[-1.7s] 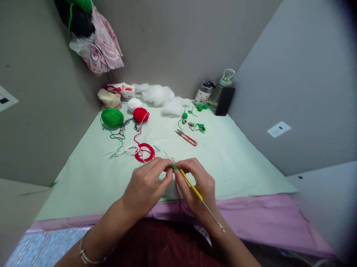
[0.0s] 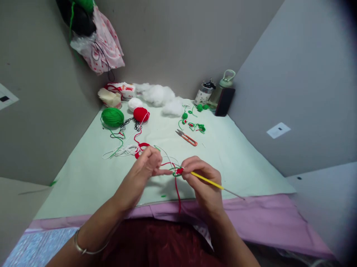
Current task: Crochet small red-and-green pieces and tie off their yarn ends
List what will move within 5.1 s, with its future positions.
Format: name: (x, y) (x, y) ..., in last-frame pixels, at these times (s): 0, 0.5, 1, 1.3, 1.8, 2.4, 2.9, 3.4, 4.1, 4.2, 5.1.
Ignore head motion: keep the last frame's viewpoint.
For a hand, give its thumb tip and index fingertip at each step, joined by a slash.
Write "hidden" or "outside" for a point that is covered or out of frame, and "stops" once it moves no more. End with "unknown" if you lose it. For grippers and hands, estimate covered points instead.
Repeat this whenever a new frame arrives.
yellow-handled crochet hook: (206, 180) (212, 191) (208, 191) (198, 202) (195, 216) (203, 219) (208, 204) (209, 184) (201, 197) (183, 212) (198, 200)
small red-and-green crochet piece: (178, 171) (179, 178) (180, 172) (174, 168) (176, 168) (172, 166) (172, 163) (171, 162) (167, 165) (171, 165) (173, 171)
left hand: (159, 153)/(162, 163) (170, 166)/(181, 169) (183, 173)/(183, 156) (180, 170)/(176, 147) (175, 170)/(175, 153) (166, 169)/(174, 158) (167, 169)/(176, 155) (167, 168)/(174, 159) (172, 165)/(168, 151) (173, 164)/(170, 150) (177, 169)/(173, 150)
right hand: (182, 173)/(184, 174) (183, 177)/(184, 180) (188, 179)/(182, 173) (183, 181)/(176, 173) (183, 195)/(174, 183) (185, 197)/(174, 192) (187, 189)/(175, 187) (187, 174)/(178, 176) (182, 179)/(171, 175) (175, 187)/(165, 176) (182, 182)/(177, 177)

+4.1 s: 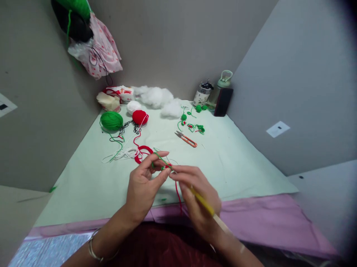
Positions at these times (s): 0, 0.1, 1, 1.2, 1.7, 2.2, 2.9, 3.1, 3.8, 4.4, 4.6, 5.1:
yellow-handled crochet hook: (201, 200) (184, 216) (199, 203) (200, 199) (200, 208) (201, 207) (213, 198) (214, 202) (211, 212) (212, 211) (210, 213) (205, 216)
small red-and-green crochet piece: (167, 168) (170, 168) (172, 173) (170, 175) (169, 173) (170, 176) (179, 178) (180, 181) (179, 179) (181, 182) (181, 179) (182, 177)
left hand: (171, 168)/(167, 153) (173, 167)/(169, 153) (177, 172)/(173, 152) (177, 174)/(177, 154) (172, 174)/(174, 152) (168, 175)/(179, 158) (182, 179)/(175, 158) (184, 182)/(180, 162) (184, 181)/(183, 162) (186, 177)/(189, 163) (185, 179)/(181, 156) (184, 176)/(179, 158)
right hand: (182, 182)/(171, 178) (176, 190)/(165, 179) (182, 185)/(177, 181) (182, 185)/(174, 180) (187, 192)/(177, 183) (188, 195)/(178, 187) (198, 190)/(195, 187) (194, 191)/(191, 189) (194, 193)/(185, 187) (193, 195)/(186, 185) stops

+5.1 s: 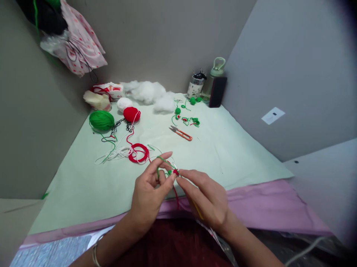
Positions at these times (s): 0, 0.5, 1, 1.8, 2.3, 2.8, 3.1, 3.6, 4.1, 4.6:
yellow-handled crochet hook: (197, 210) (205, 210) (208, 215) (212, 223) (212, 212) (215, 187) (220, 198) (216, 189) (212, 181) (209, 193)
small red-and-green crochet piece: (173, 173) (172, 178) (168, 173) (174, 177) (172, 179) (172, 179) (172, 182) (184, 183) (179, 176) (174, 172)
left hand: (176, 171)/(170, 153) (177, 177)/(176, 153) (166, 175)/(174, 152) (179, 182)/(177, 156) (172, 179)/(181, 162) (178, 181)/(177, 160) (179, 181)/(179, 164) (185, 184)/(186, 169) (179, 176)/(182, 168) (181, 173)/(175, 150)
right hand: (188, 189)/(178, 180) (188, 191)/(176, 185) (192, 199)/(179, 189) (196, 202)/(185, 196) (194, 198)/(184, 191) (198, 181)/(193, 182) (197, 191)/(192, 190) (195, 182)/(191, 180) (190, 179)/(188, 176) (184, 181)/(177, 173)

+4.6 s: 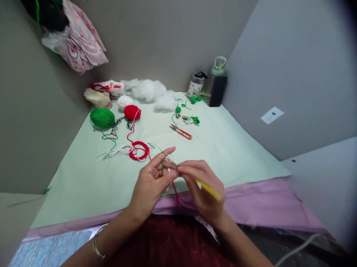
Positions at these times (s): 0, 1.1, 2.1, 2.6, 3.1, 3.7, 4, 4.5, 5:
yellow-handled crochet hook: (208, 188) (213, 168) (218, 168) (219, 165) (189, 194) (209, 168) (209, 166) (206, 157) (204, 155)
left hand: (181, 170)/(175, 148) (179, 167)/(176, 148) (178, 166)/(179, 156) (179, 167)/(180, 156) (179, 164)/(180, 151) (181, 167)/(181, 154) (175, 158)/(177, 147) (151, 143)/(158, 138) (169, 176)/(167, 167)
right hand: (183, 177)/(177, 169) (191, 168)/(184, 167) (195, 166)/(188, 165) (200, 163)/(193, 163) (180, 175)/(173, 166) (187, 165)/(181, 163) (188, 164)/(182, 163) (192, 158)/(187, 160) (191, 156)/(186, 159)

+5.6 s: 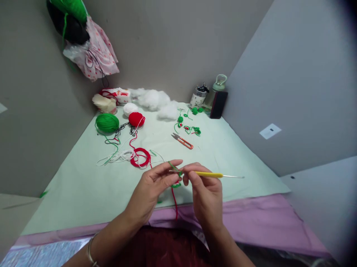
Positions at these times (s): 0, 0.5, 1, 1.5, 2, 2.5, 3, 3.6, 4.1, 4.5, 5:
yellow-handled crochet hook: (209, 174) (197, 211) (217, 184) (224, 181) (227, 177) (216, 182) (218, 177) (213, 195) (220, 188) (198, 210) (223, 188)
small red-and-green crochet piece: (177, 182) (178, 183) (178, 186) (181, 190) (177, 191) (181, 183) (182, 181) (181, 186) (173, 183) (177, 180) (174, 185)
left hand: (180, 174)/(182, 160) (183, 174)/(180, 159) (180, 175)/(181, 161) (186, 182)/(183, 160) (182, 181)/(184, 168) (182, 178)/(183, 163) (184, 183)/(182, 158) (188, 178)/(184, 161) (179, 175)/(184, 164) (185, 178)/(181, 160) (181, 177)/(184, 167)
right hand: (189, 172)/(184, 170) (181, 186)/(177, 180) (195, 177)/(190, 173) (202, 178)/(196, 177) (210, 175)/(203, 176) (195, 178)/(189, 177) (199, 175)/(193, 174) (189, 184)/(183, 177) (198, 179)/(192, 176) (184, 185)/(180, 178) (201, 180)/(195, 177)

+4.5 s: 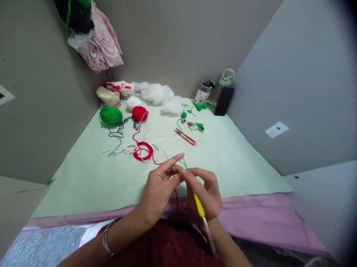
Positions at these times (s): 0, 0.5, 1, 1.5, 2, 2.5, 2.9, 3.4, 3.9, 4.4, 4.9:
yellow-handled crochet hook: (199, 203) (225, 183) (222, 188) (195, 166) (192, 163) (186, 165) (179, 177) (173, 159) stops
small red-and-green crochet piece: (180, 174) (177, 178) (181, 181) (164, 170) (163, 172) (164, 182) (126, 156) (161, 137) (168, 140) (165, 138) (173, 148)
left hand: (188, 171)/(184, 155) (184, 171)/(188, 161) (188, 177)/(188, 165) (175, 166)/(179, 164) (173, 168)/(180, 169) (170, 179)/(172, 186) (131, 148)/(133, 152) (169, 127)/(171, 128) (170, 138)/(171, 135) (169, 137)/(167, 135) (177, 145)/(174, 147)
right hand: (186, 179)/(183, 172) (204, 174)/(198, 171) (204, 167)/(199, 162) (184, 166)/(181, 163) (183, 165)/(184, 173) (178, 167)/(182, 181) (176, 179)/(172, 187) (174, 139)/(169, 124) (179, 131)/(179, 140) (174, 139)/(174, 144) (180, 127)/(180, 135)

